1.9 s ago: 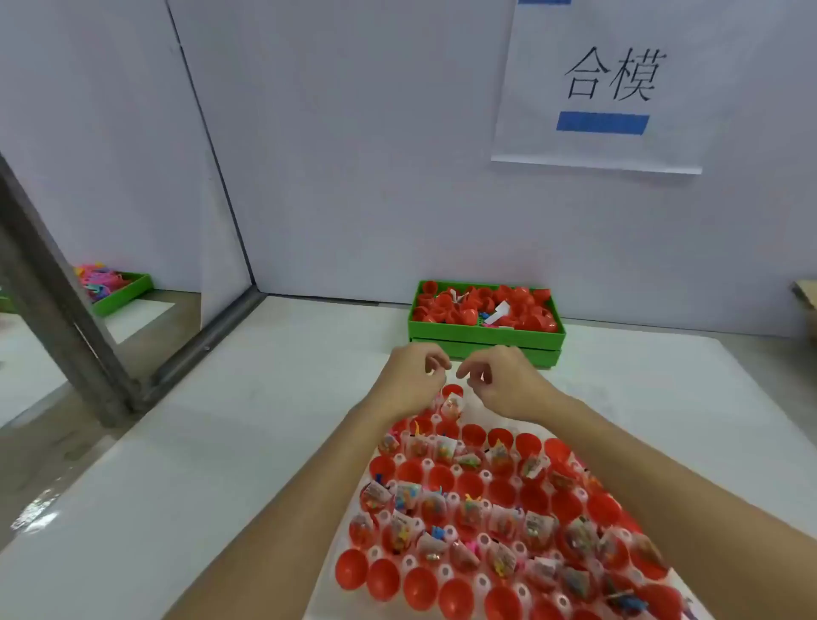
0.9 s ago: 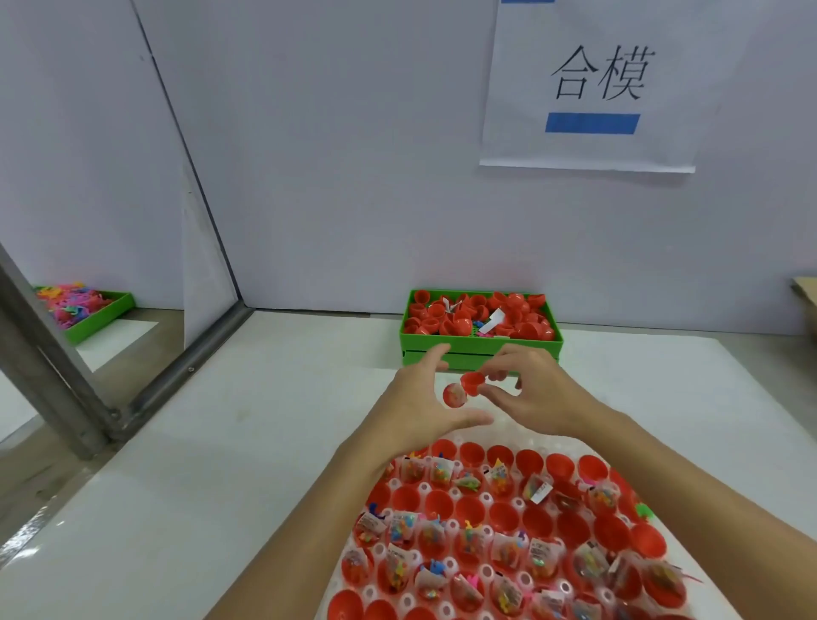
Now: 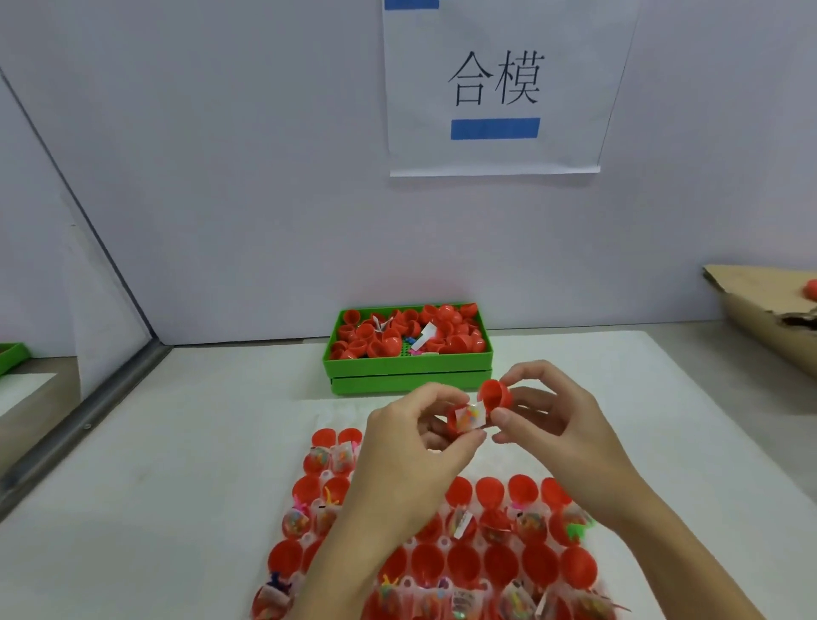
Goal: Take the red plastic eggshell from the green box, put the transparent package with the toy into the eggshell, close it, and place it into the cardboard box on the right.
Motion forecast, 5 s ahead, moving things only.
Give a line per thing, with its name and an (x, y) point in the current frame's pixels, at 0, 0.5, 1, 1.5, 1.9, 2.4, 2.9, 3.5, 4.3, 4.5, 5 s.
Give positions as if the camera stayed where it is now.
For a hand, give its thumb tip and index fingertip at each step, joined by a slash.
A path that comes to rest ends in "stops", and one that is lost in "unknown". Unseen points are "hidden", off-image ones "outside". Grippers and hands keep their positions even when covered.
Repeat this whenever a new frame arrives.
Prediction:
red plastic eggshell: (484, 404) (473, 320) (478, 317) (489, 325) (490, 364) (506, 490) (512, 498) (509, 500) (493, 509) (501, 509) (498, 518)
transparent toy package: (470, 417) (460, 338) (461, 331) (470, 335) (470, 377) (488, 500) (494, 510) (487, 506) (484, 498) (491, 500) (497, 507)
left hand: (486, 429)/(477, 401) (477, 351)/(471, 329) (479, 347)/(469, 324) (492, 344)/(474, 316) (491, 388)/(481, 371) (506, 513)/(503, 485) (505, 523)/(496, 527) (494, 518)/(485, 525) (487, 504)/(484, 521) (492, 508)/(495, 521) (514, 535)/(510, 532)
right hand: (490, 411)/(498, 389) (479, 329)/(485, 305) (487, 329)/(492, 298) (496, 338)/(503, 299) (483, 373)/(492, 340) (504, 495)/(511, 472) (504, 508)/(513, 478) (494, 513)/(506, 483) (498, 508)/(498, 495) (506, 498)/(502, 493) (504, 503)/(501, 500)

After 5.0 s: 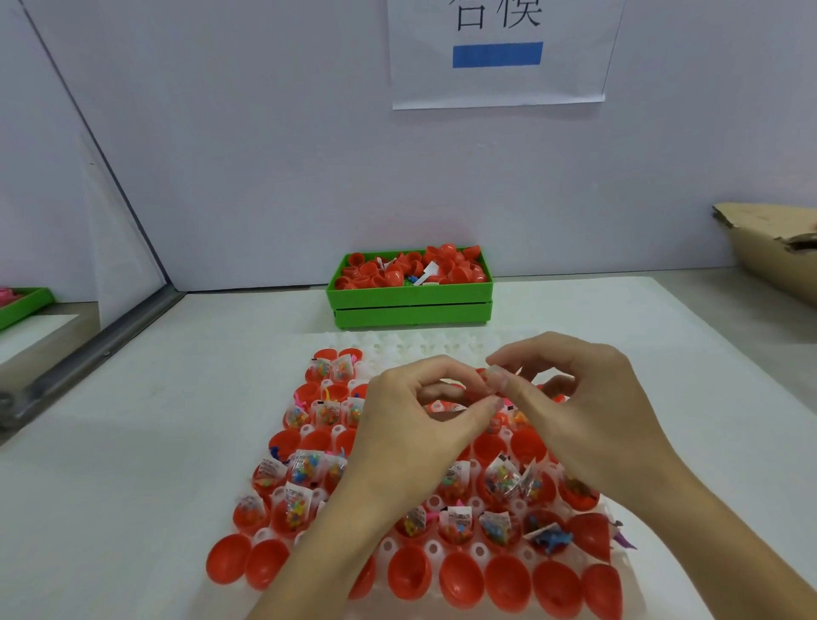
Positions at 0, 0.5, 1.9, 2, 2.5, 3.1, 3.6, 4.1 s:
red plastic eggshell: (483, 380) (483, 385) (503, 359) (508, 365) (494, 381) (493, 372) stops
left hand: (499, 401)/(495, 395) (498, 386)/(493, 367) (479, 379)/(479, 365) (487, 385)/(485, 373) (491, 397)/(511, 357) (494, 395)/(487, 355) (496, 389)/(488, 340) (491, 393)/(485, 344)
right hand: (491, 376)/(487, 368) (491, 379)/(490, 355) (505, 376)/(483, 345) (503, 388)/(492, 345) (495, 398)/(470, 348) (497, 384)/(490, 351) (510, 382)/(494, 343) (504, 380)/(493, 343)

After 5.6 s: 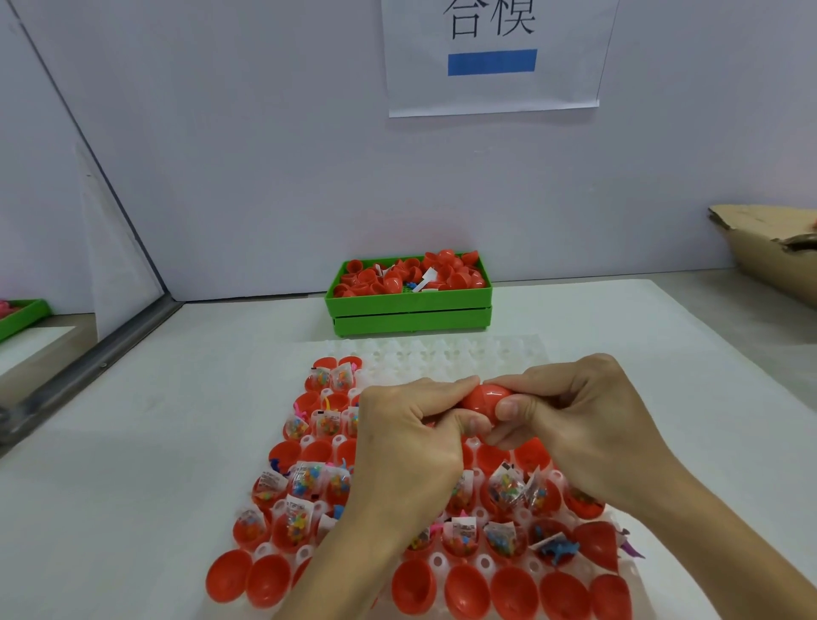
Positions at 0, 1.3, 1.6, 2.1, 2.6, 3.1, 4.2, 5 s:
red plastic eggshell: (486, 400) (489, 380) (488, 373) (489, 373) (478, 367) (465, 359) (470, 376) (417, 365)
left hand: (464, 410)/(480, 371) (517, 424)/(495, 360) (496, 386)/(503, 354) (494, 379)/(495, 343) (487, 381)/(476, 364) (452, 362)/(470, 345) (489, 402)/(483, 357) (459, 376)/(439, 333)
right hand: (493, 398)/(473, 392) (479, 388)/(459, 356) (494, 385)/(462, 358) (488, 391)/(465, 347) (483, 382)/(477, 326) (500, 366)/(489, 345) (470, 383)/(461, 372) (488, 381)/(468, 355)

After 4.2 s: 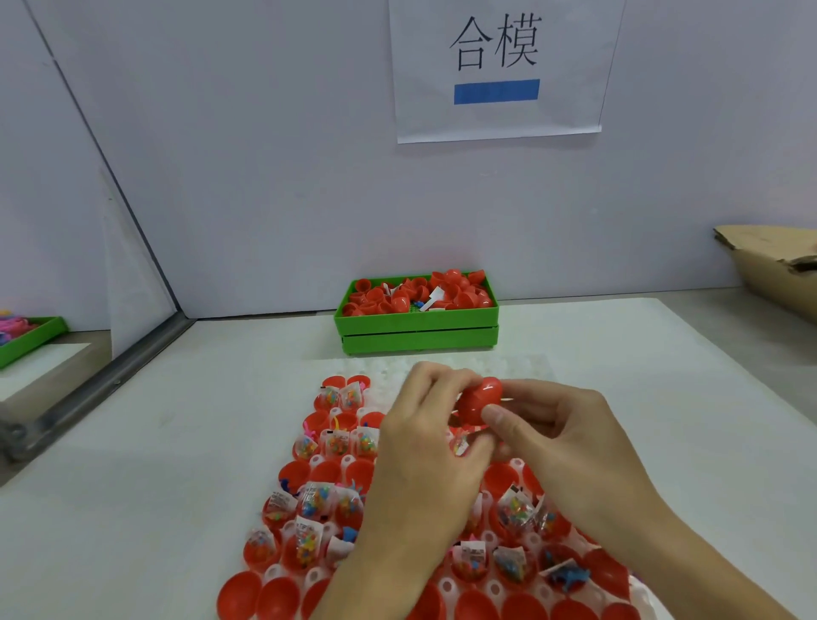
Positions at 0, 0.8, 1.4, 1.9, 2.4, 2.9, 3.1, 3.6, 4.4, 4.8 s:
red plastic eggshell: (479, 400) (426, 388) (482, 390) (466, 396) (604, 297) (810, 237) hidden hidden hidden hidden
red plastic eggshell: (356, 387) (356, 387) (356, 387) (356, 387) (356, 387) (356, 387) (356, 387) (357, 386) (358, 384) (389, 355)
transparent toy package: (351, 396) (351, 396) (351, 396) (351, 396) (351, 396) (351, 396) (351, 396) (351, 396) (351, 396) (375, 358)
left hand: (497, 424)/(491, 379) (467, 398)/(447, 355) (504, 412)/(483, 352) (482, 383)/(469, 383) (470, 317)/(504, 327) (456, 330)/(503, 350) (451, 334)/(498, 352) (377, 305)/(395, 320) (298, 330)/(323, 336) (378, 357)/(349, 337)
right hand: (479, 406)/(470, 395) (496, 403)/(477, 378) (506, 397)/(484, 383) (454, 431)/(460, 381) (612, 292)/(589, 304) (700, 239)/(681, 244) (602, 306)/(587, 289) (428, 352)/(419, 358) (360, 365)/(362, 372) (408, 343)/(413, 352)

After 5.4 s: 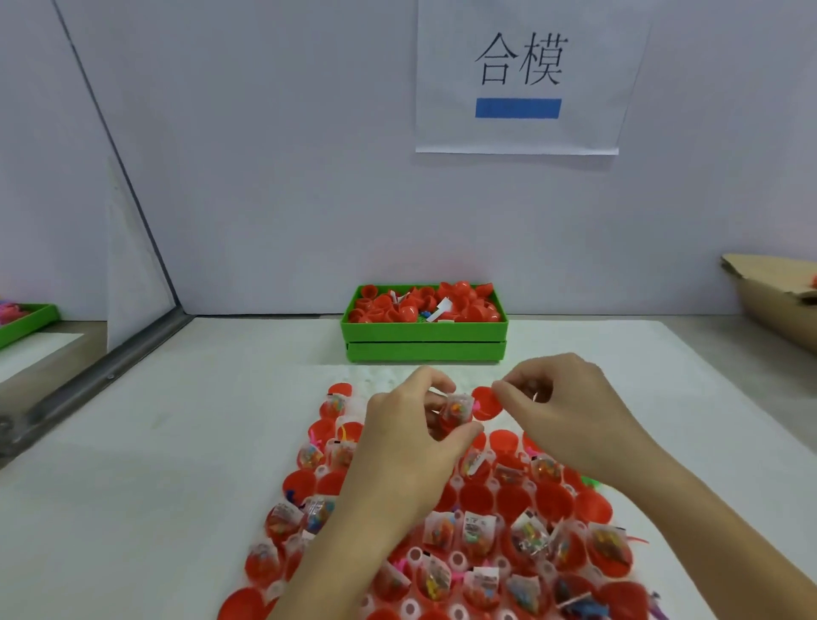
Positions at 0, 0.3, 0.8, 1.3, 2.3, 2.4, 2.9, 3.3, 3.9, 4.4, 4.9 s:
red plastic eggshell: (476, 405) (501, 424) (508, 437) (509, 419) (509, 436) (511, 434) (512, 432) (508, 429) (513, 428) (503, 432) (503, 432)
transparent toy package: (457, 409) (486, 425) (489, 438) (491, 420) (494, 435) (496, 434) (509, 426) (505, 422) (514, 420) (519, 430) (511, 428)
left hand: (485, 421)/(466, 393) (509, 442)/(486, 405) (508, 447)/(505, 414) (515, 434)/(492, 409) (526, 446)/(501, 429) (523, 445)/(500, 428) (523, 445)/(503, 406) (525, 435)/(511, 415) (518, 436)/(505, 413) (505, 448)/(522, 420) (522, 452)/(508, 418)
right hand: (495, 381)/(495, 410) (522, 411)/(509, 395) (495, 436)/(482, 422) (509, 422)/(492, 396) (507, 427)/(494, 427) (510, 430)/(496, 416) (510, 413)/(504, 421) (518, 406)/(502, 407) (500, 425)/(508, 417) (493, 440)/(504, 426) (507, 422)/(501, 420)

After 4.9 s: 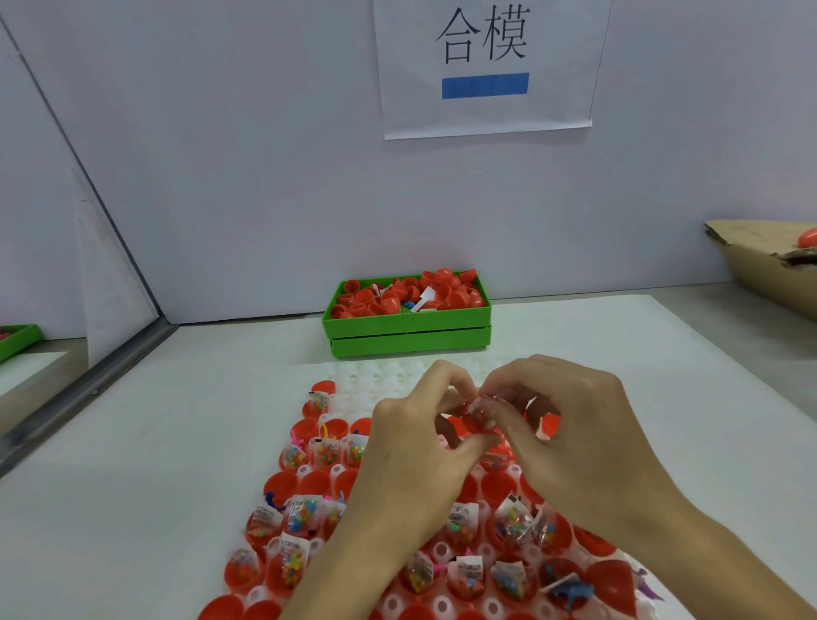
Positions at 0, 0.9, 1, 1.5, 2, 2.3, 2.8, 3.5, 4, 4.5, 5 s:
red plastic eggshell: (479, 417) (496, 395) (496, 392) (495, 384) (496, 381) (496, 380) (494, 384) (483, 382) (484, 387) (488, 387) (482, 404)
transparent toy package: (481, 412) (475, 390) (471, 389) (477, 387) (486, 392) (485, 389) hidden hidden hidden hidden hidden
left hand: (501, 435)/(482, 402) (499, 410)/(476, 383) (498, 410)/(475, 385) (496, 405)/(482, 388) (491, 401)/(489, 390) (488, 402)/(489, 382) (482, 395)/(491, 374) (491, 407)/(476, 360) (491, 409)/(481, 358) (495, 409)/(480, 355) (479, 419)/(486, 388)
right hand: (483, 406)/(475, 405) (526, 370)/(492, 377) (525, 371)/(493, 376) (528, 360)/(499, 361) (522, 358)/(498, 361) (514, 363)/(496, 361) (505, 371)/(492, 366) (494, 399)/(475, 362) (492, 404)/(477, 363) (494, 397)/(489, 363) (488, 409)/(472, 382)

